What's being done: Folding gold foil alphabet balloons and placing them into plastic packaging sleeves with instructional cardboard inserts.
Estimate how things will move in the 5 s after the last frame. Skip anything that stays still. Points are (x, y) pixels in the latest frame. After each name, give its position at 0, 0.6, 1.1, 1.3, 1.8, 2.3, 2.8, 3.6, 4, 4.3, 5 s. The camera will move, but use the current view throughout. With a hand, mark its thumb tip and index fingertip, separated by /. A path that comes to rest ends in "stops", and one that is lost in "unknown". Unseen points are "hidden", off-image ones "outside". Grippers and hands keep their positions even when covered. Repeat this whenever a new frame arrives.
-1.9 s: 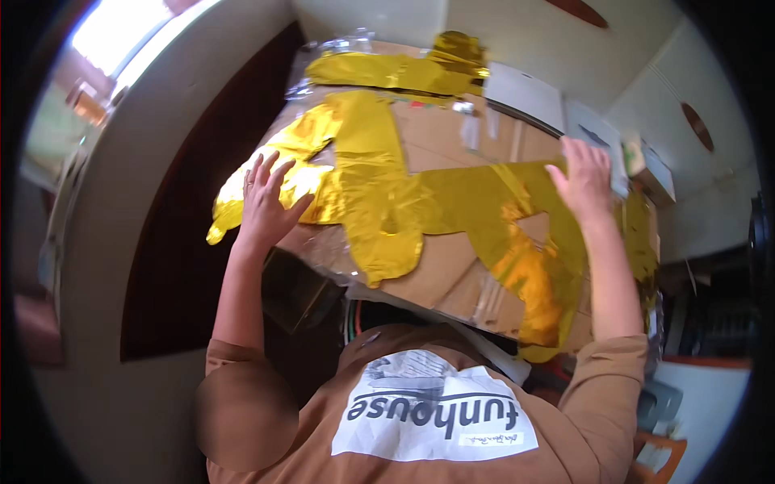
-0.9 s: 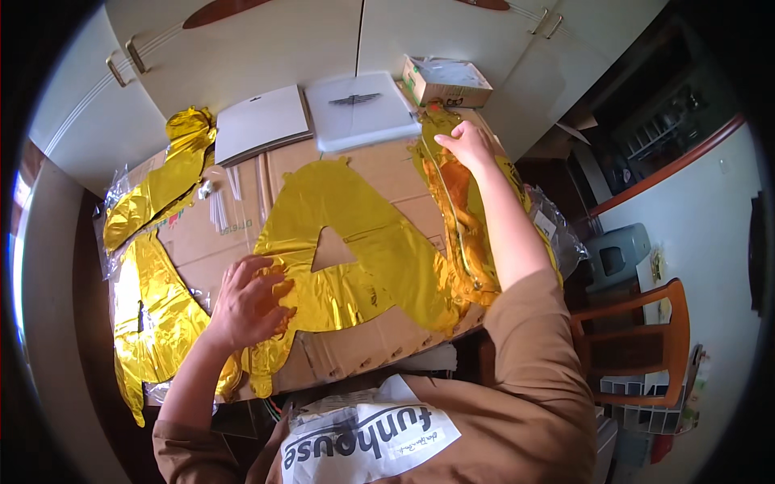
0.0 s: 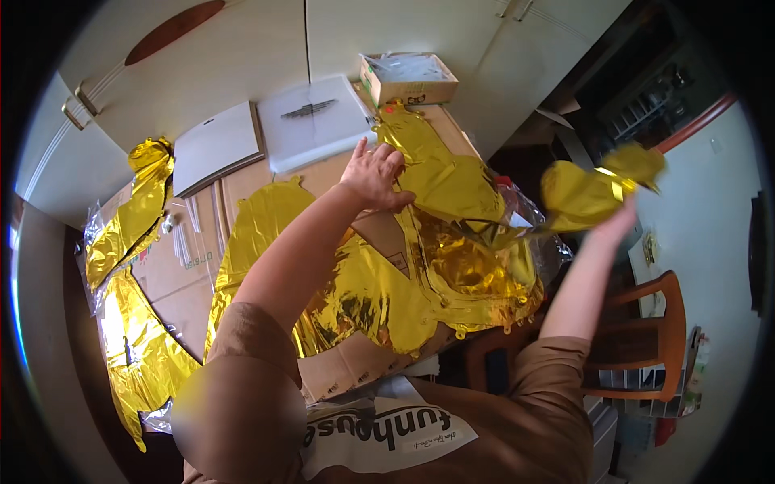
gold foil letter I balloon: (563, 206) (673, 285) (264, 282) (250, 298) (230, 298) (238, 297) stops
gold foil letter L balloon: (133, 215) (133, 215) (133, 215) (133, 215) (140, 220) (143, 221) (143, 219) (148, 214) (137, 202) (33, 289) (84, 236)
left hand: (412, 194)/(401, 164) (465, 215)/(453, 163) (277, 334)/(261, 302) (193, 284)/(189, 279) (182, 174)/(178, 173) (165, 169)/(162, 171) (179, 170)/(180, 172) (149, 165)/(148, 168) (112, 172)/(100, 171) unknown
right hand: (635, 192)/(623, 176) (720, 192)/(710, 168) (271, 180)/(280, 175) (263, 192)/(275, 183) (237, 187)/(241, 182) (184, 158)/(189, 159) (192, 162)/(189, 162) (184, 175)/(187, 173) (164, 200)/(167, 193) (166, 200)/(165, 190) (62, 275)/(38, 221)

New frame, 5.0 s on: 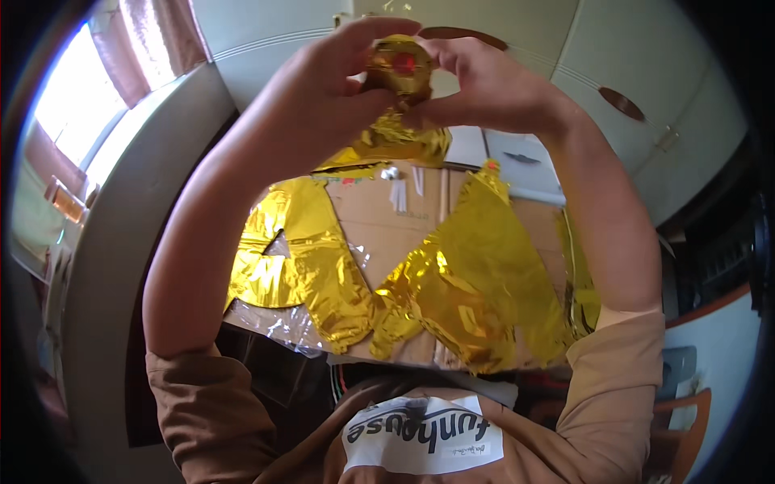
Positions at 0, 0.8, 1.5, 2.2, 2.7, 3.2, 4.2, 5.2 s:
gold foil letter L balloon: (397, 121) (505, 326) (486, 283) (479, 283) (480, 296) (482, 304) stops
left hand: (388, 99)/(411, 36) (449, 199)/(485, 230) (447, 224)/(443, 194) (436, 284)/(447, 266) (432, 284)/(442, 266) (434, 275)/(443, 255) (454, 290)/(444, 258) (450, 291)/(446, 261)
right hand: (413, 122)/(391, 66) (541, 396)/(544, 391) (486, 351)/(488, 345) (468, 354)/(473, 344) (497, 376)/(481, 380) (508, 370)/(503, 368) (533, 365)/(526, 365) (532, 362)/(525, 362)

